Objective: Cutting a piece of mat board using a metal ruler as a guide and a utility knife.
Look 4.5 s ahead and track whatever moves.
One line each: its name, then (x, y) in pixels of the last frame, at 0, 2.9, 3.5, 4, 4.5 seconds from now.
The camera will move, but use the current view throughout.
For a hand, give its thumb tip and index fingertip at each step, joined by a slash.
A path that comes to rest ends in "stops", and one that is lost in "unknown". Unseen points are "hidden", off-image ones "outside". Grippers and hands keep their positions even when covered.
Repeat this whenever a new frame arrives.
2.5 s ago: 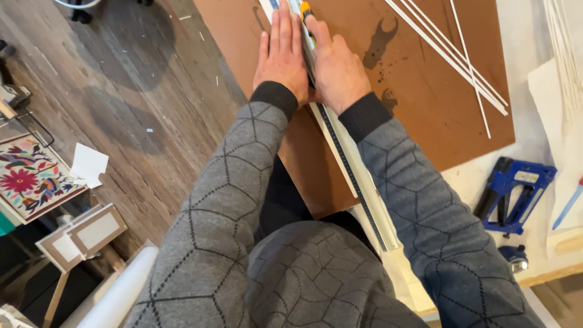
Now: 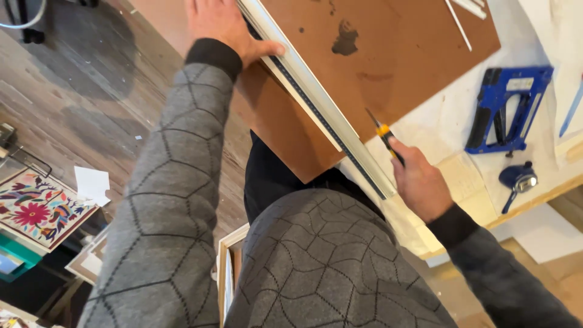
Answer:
orange and black utility knife: (389, 141) (382, 165) (395, 151) outside outside
right hand: (389, 164)/(391, 141) (393, 192)/(387, 169) (396, 174)/(401, 149) (261, 14)/outside outside

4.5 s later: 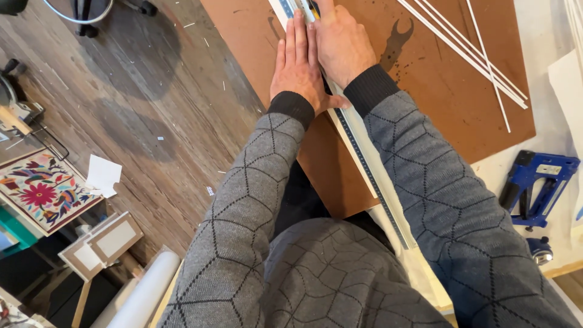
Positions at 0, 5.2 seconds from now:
orange and black utility knife: (314, 7) (400, 155)
right hand: (316, 24)/outside (393, 170)/(402, 148)

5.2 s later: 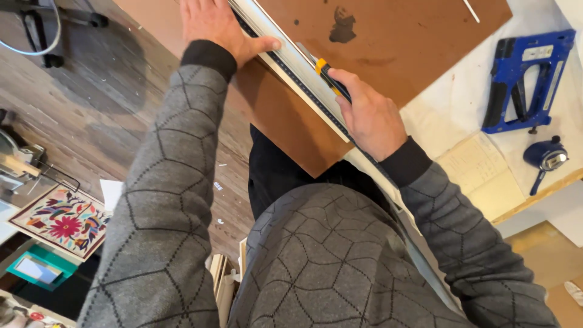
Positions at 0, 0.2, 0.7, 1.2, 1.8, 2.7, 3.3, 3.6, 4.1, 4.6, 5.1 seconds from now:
orange and black utility knife: (332, 77) (326, 76) (328, 72) (373, 38) (418, 47) (490, 111) stops
long metal ruler: (284, 59) (284, 59) (284, 59) (284, 59) (275, 38) (327, 59) (327, 59) (329, 64) (328, 63) (329, 61) (332, 61)
thin white mat board strip: (284, 36) (284, 36) (283, 31) (316, 30) outside stops
right hand: (339, 99)/(338, 72) (330, 97)/(326, 69) (328, 93)/(325, 65) (361, 63)/(367, 33) (407, 66)/(430, 39) (400, 159)/(429, 153) (399, 163)/(424, 158) (399, 166)/(421, 162) (399, 166)/(421, 163) (399, 165)/(423, 162) (401, 163)/(426, 156)

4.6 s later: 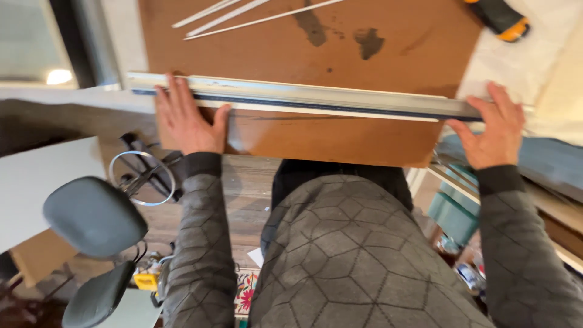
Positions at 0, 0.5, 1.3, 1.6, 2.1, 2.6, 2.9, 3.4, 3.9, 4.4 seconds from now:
long metal ruler: (319, 98) (323, 98) (325, 98) (324, 96) (327, 97) (326, 97) (327, 96) (324, 98) (330, 96) (331, 97)
left hand: (231, 105)/(180, 79) (232, 105)/(180, 75) (232, 106)/(180, 76) (233, 105)/(181, 77) (237, 103)/(186, 78) (237, 103)/(184, 78) (238, 103)/(192, 78) (232, 111)/(200, 86) (234, 113)/(205, 86) (237, 111)/(205, 84)
right hand: (450, 125)/(472, 106) (450, 123)/(470, 99) (439, 122)/(450, 105) (437, 123)/(446, 104) (448, 122)/(456, 111) (444, 120)/(454, 109) (445, 120)/(453, 105) (441, 117)/(450, 103) (450, 116)/(460, 103) (418, 113)/(424, 99)

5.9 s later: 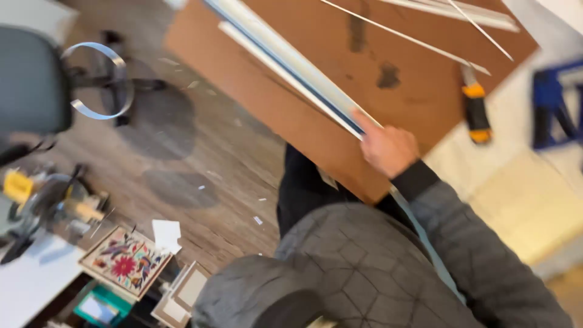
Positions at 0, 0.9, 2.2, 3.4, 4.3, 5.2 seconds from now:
orange and black utility knife: (475, 108) (475, 108) (488, 105) (255, 28) (277, 43) (418, 149)
long metal ruler: (305, 77) (315, 93) (337, 108) stops
left hand: (527, 302)/(521, 290) (329, 96)/(288, 60) (337, 96)/(299, 70) (332, 109)/(275, 53) (332, 109)/(277, 51) (327, 97)/(295, 71)
right hand: (359, 141)/(348, 114) (367, 142)/(354, 117) (476, 97)/(487, 87) (276, 43)/(262, 18) (292, 56)/(282, 36) (430, 172)/(419, 148)

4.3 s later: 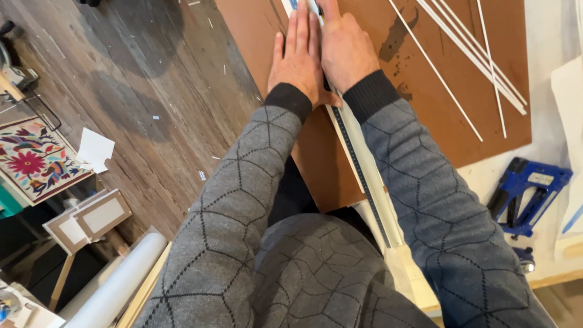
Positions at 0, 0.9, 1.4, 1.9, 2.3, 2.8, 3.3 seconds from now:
orange and black utility knife: (318, 7) (396, 183) (409, 216) (420, 220) (370, 88) outside outside
left hand: (336, 106)/(308, 13) (336, 91)/(316, 46) unknown
right hand: (322, 29)/(322, 0) (396, 207)/(398, 182) (410, 239)/(411, 216) (414, 235)/(424, 216) (367, 110)/(373, 82) (311, 11)/outside (304, 5)/outside

